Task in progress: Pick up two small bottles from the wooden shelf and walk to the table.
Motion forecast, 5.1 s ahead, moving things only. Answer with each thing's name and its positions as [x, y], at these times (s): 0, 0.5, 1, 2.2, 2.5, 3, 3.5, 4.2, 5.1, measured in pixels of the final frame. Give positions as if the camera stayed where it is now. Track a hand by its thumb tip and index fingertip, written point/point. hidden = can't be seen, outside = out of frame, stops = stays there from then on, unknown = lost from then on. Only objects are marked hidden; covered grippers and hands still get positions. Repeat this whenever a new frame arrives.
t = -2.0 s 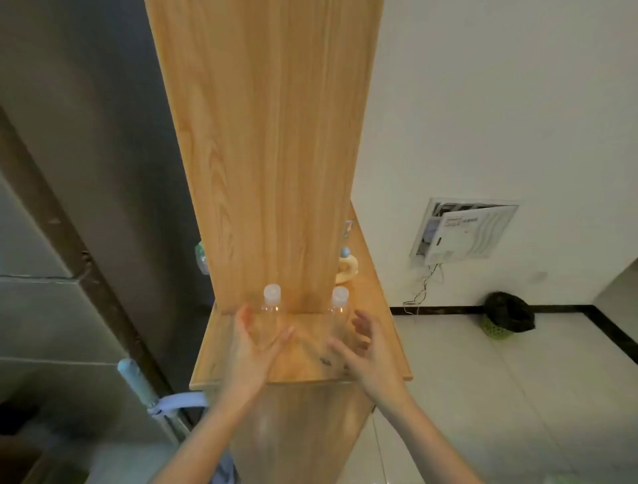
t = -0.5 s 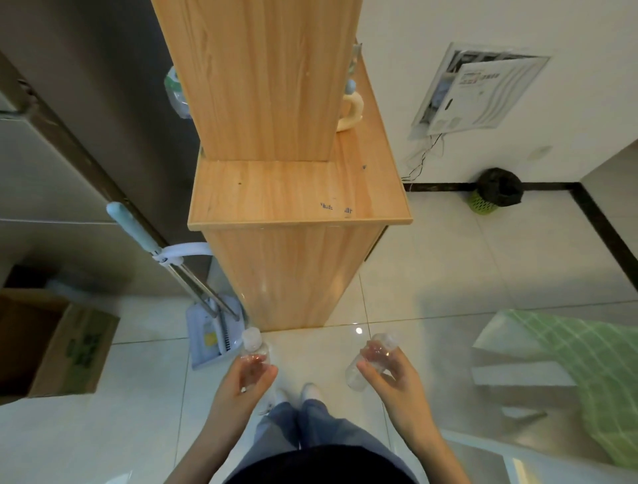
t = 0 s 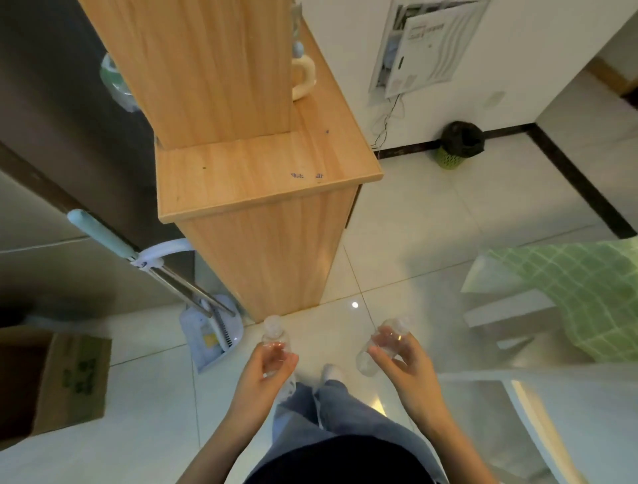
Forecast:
small clear plastic bottle: [277, 355] [384, 421] outside outside outside outside outside outside outside
small clear plastic bottle: [382, 348] [501, 459] outside outside hidden hidden outside outside outside
small translucent bottle cap: [273, 326] [403, 387] outside outside hidden hidden outside outside outside
small translucent bottle cap: [403, 324] [543, 452] outside hidden hidden hidden hidden outside outside
left hand: [295, 354]/[289, 344] [398, 423]/[399, 411] outside outside outside outside outside outside outside
right hand: [369, 350]/[375, 334] [485, 452]/[492, 435] outside outside unknown

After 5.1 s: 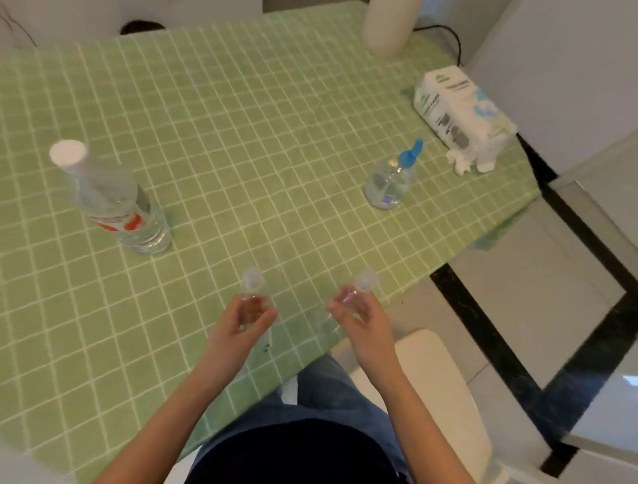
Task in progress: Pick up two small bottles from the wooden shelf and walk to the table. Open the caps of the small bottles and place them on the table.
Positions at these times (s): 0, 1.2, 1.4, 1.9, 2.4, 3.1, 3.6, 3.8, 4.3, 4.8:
small clear plastic bottle: [256, 311] [341, 225] [326, 212] [278, 206] stops
small clear plastic bottle: [345, 304] [388, 191] [369, 186] [352, 198] [357, 209] [362, 237] [350, 246] [349, 245] [347, 246] [344, 246]
small translucent bottle cap: [252, 278] [337, 199] [324, 189] [271, 184] [272, 189] stops
small translucent bottle cap: [366, 279] [392, 169] [371, 163] [355, 173] [362, 185] [377, 228] [374, 235] [378, 237] [370, 237] [369, 235]
left hand: [275, 309]/[270, 300] [337, 224]/[326, 217] [320, 210]/[310, 202] [272, 193]/[254, 183] [288, 208]/[227, 186] [346, 235]/[341, 218] [339, 248]/[338, 238] [338, 247]/[335, 237] stops
right hand: [329, 311]/[340, 310] [359, 207]/[358, 193] [338, 199]/[339, 185] [322, 197]/[323, 182] [332, 207]/[326, 188] [356, 234]/[335, 217] [346, 226]/[348, 224] [354, 230]/[340, 217] [345, 235]/[337, 225] [345, 231]/[332, 223]

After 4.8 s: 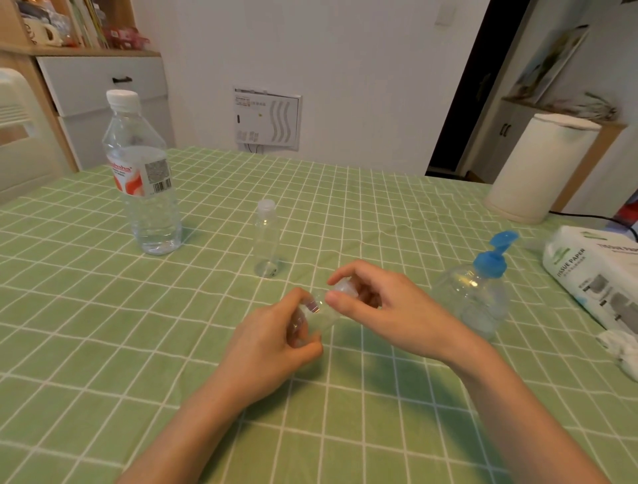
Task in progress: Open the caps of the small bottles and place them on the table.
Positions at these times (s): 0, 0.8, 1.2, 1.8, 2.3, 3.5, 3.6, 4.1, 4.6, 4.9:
small clear plastic bottle: [266, 242] [266, 242] [266, 242] [266, 242] [282, 268] [302, 345] [303, 345] [304, 347] [303, 346] [286, 330]
small clear plastic bottle: [312, 315] [331, 259] stops
small translucent bottle cap: [266, 207] [266, 207] [266, 207] [266, 207] [294, 235] [336, 336] [337, 337] [340, 338] [355, 324] [365, 327]
small translucent bottle cap: [344, 291] [364, 275] [361, 280] stops
left hand: [321, 339]/[320, 315] [351, 264]/[335, 236] [355, 270]/[330, 236] [283, 246]/[238, 233] [301, 273]/[285, 248] [323, 360]/[311, 328] [325, 361]/[310, 330] [327, 363]/[312, 332] [326, 364]/[311, 336] [324, 349]/[303, 325]
right hand: [326, 294]/[323, 289] [353, 281]/[359, 267] [351, 286]/[358, 266] [356, 300]/[358, 287] [335, 294]/[335, 286] [317, 333]/[323, 330] [321, 334]/[323, 332] [326, 338]/[323, 330] [344, 332]/[331, 318] [350, 332]/[361, 321]

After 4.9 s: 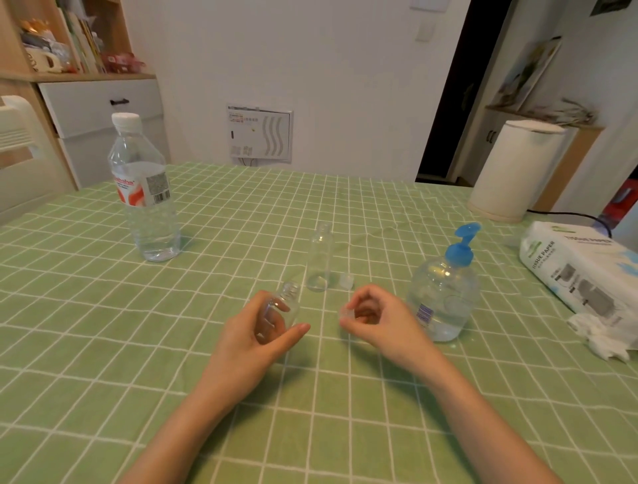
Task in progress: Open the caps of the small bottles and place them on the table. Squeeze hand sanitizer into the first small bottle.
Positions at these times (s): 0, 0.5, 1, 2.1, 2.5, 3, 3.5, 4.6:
small clear plastic bottle: [276, 317] [285, 308] [414, 288] [438, 268] [435, 271] [434, 274] stops
small translucent bottle cap: [350, 316] [337, 320] stops
left hand: [310, 332]/[292, 314] [322, 323]/[302, 299] [438, 290]/[426, 274] [457, 259]/[459, 256] [458, 261]/[460, 257] [455, 268]/[454, 263] [456, 265]/[456, 260] [450, 271]/[453, 262]
right hand: [337, 322]/[346, 312] [340, 314]/[341, 292] [501, 270]/[486, 278] [432, 204]/[425, 232] [424, 213]/[417, 234] [417, 226]/[417, 241] [419, 224]/[418, 236] [422, 234]/[420, 238]

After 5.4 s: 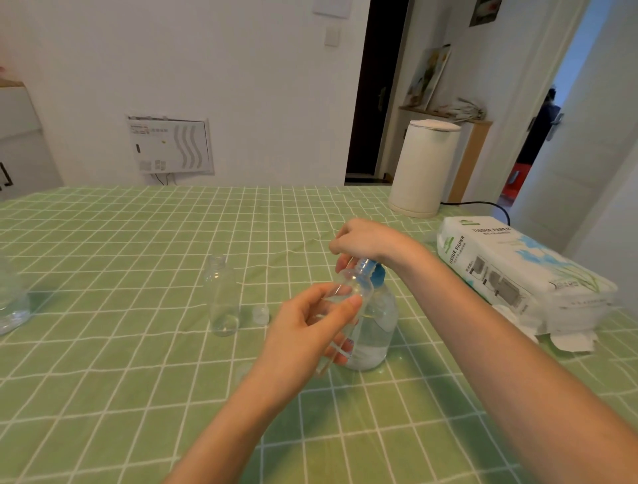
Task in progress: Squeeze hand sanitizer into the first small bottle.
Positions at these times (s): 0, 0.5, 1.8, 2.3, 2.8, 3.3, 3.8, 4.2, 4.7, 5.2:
right hand: [329, 249]/[333, 252] [330, 239]/[334, 241] [327, 226]/[333, 238] [329, 246]/[332, 253] [327, 238]/[329, 244] [323, 239]/[328, 244] [332, 208]/[339, 238] [336, 243]/[335, 257] [330, 238]/[335, 248] [330, 251]/[332, 262]

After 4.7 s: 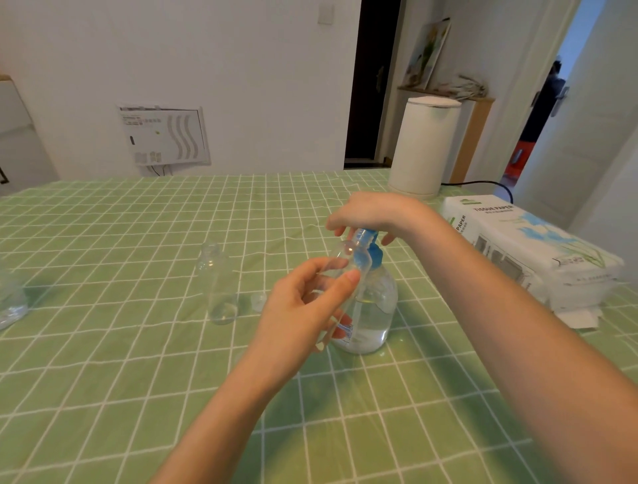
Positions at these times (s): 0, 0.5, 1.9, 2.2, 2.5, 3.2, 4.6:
right hand: [326, 222]/[333, 231] [327, 235]/[329, 247] [325, 237]/[331, 240] [328, 230]/[330, 243] [318, 180]/[332, 209] [317, 207]/[329, 235] [310, 199]/[329, 217]

